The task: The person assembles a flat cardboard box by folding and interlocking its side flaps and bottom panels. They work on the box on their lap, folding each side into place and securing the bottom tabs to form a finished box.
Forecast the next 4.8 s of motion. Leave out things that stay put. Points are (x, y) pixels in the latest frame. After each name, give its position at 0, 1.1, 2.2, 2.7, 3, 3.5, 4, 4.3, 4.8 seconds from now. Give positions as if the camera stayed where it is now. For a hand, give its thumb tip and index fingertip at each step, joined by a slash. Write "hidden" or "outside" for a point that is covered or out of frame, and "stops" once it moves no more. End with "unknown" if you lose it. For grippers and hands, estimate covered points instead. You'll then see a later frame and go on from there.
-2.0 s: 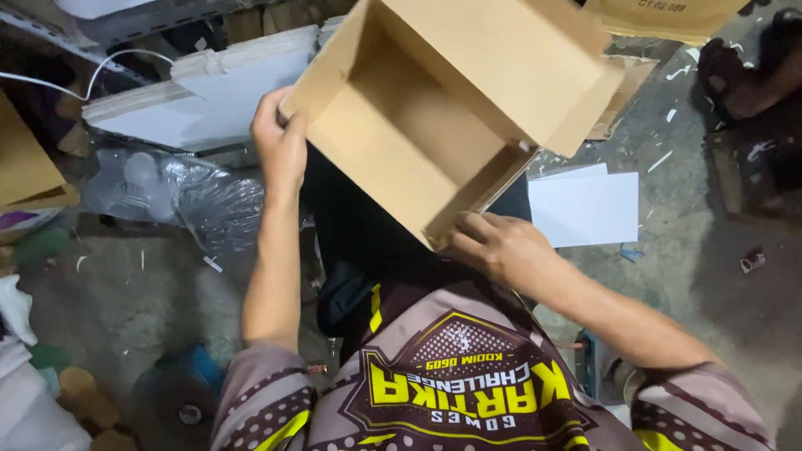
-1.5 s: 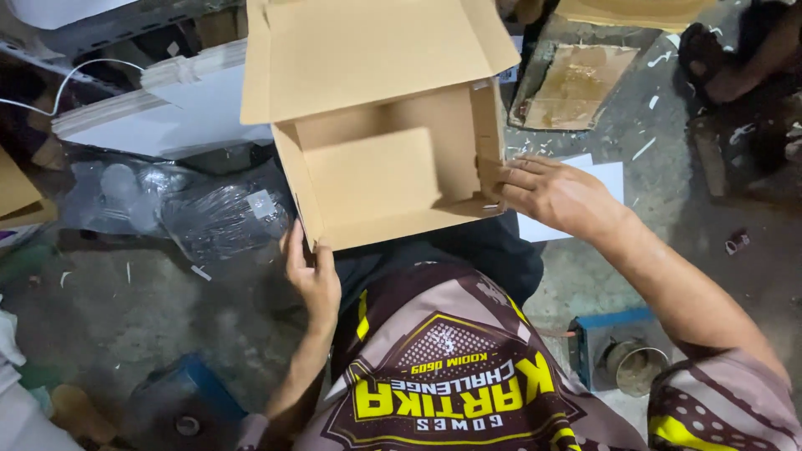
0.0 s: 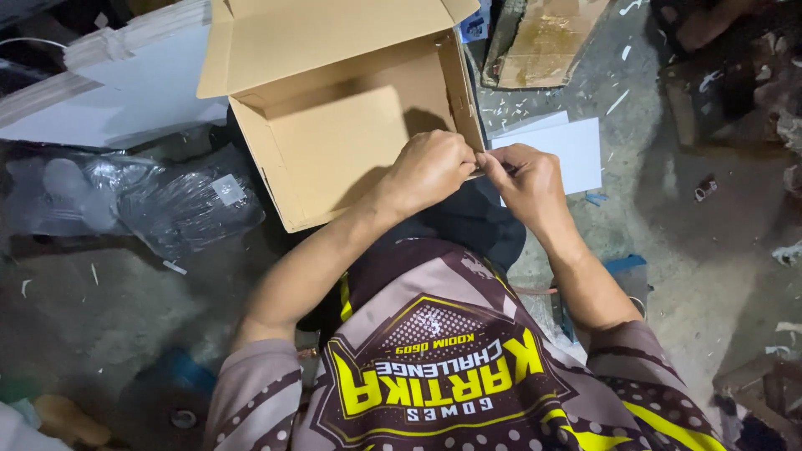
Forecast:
left hand: (468, 163)/(460, 180) (469, 182)/(471, 183) (435, 90)/(431, 52) (443, 66)/(443, 49) (442, 62)/(445, 54) (443, 63)/(440, 63) (410, 66)/(423, 48) (185, 66)/(190, 63) (216, 100)/(223, 98)
right hand: (480, 155)/(481, 159) (476, 147)/(484, 148) (457, 71)/(455, 76) (458, 69)/(456, 81) (458, 71)/(456, 79) (460, 71)/(461, 86) (458, 68)/(459, 80) (457, 72)/(456, 71) (473, 23)/(463, 57)

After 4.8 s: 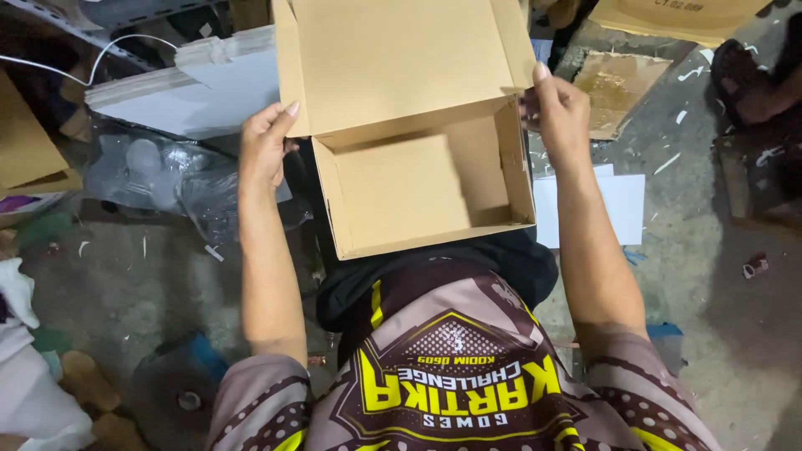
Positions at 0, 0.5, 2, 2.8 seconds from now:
brown cardboard box with hinged lid: (415, 120) (404, 96) stops
left hand: (296, 107)/(302, 106) (285, 88)/(288, 108) (289, 73)/(286, 57) outside
right hand: (537, 69)/(522, 98) (518, 62)/(514, 68) (533, 38)/(530, 10) outside

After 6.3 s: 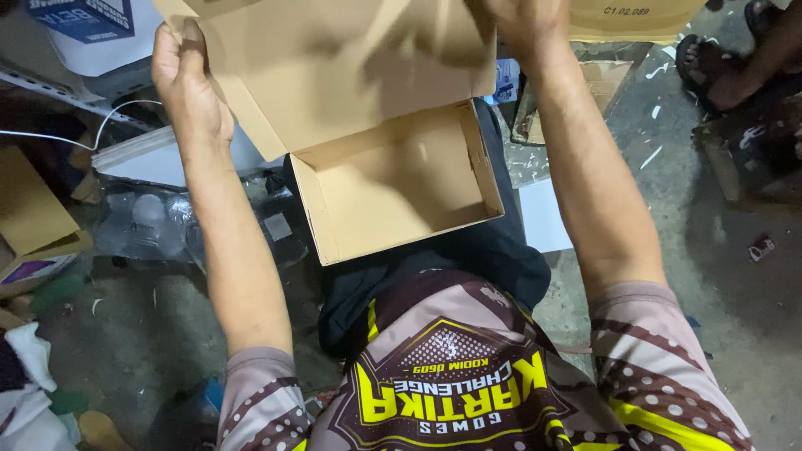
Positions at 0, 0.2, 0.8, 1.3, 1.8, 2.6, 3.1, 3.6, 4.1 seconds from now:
left hand: (189, 22)/(198, 25) (191, 28)/(198, 33) (161, 13)/(154, 26) (202, 35)/(206, 36) (223, 32)/(206, 27) (165, 36)/(191, 53) (208, 49)/(208, 24) (224, 25)/(215, 33) (200, 26)/(215, 45)

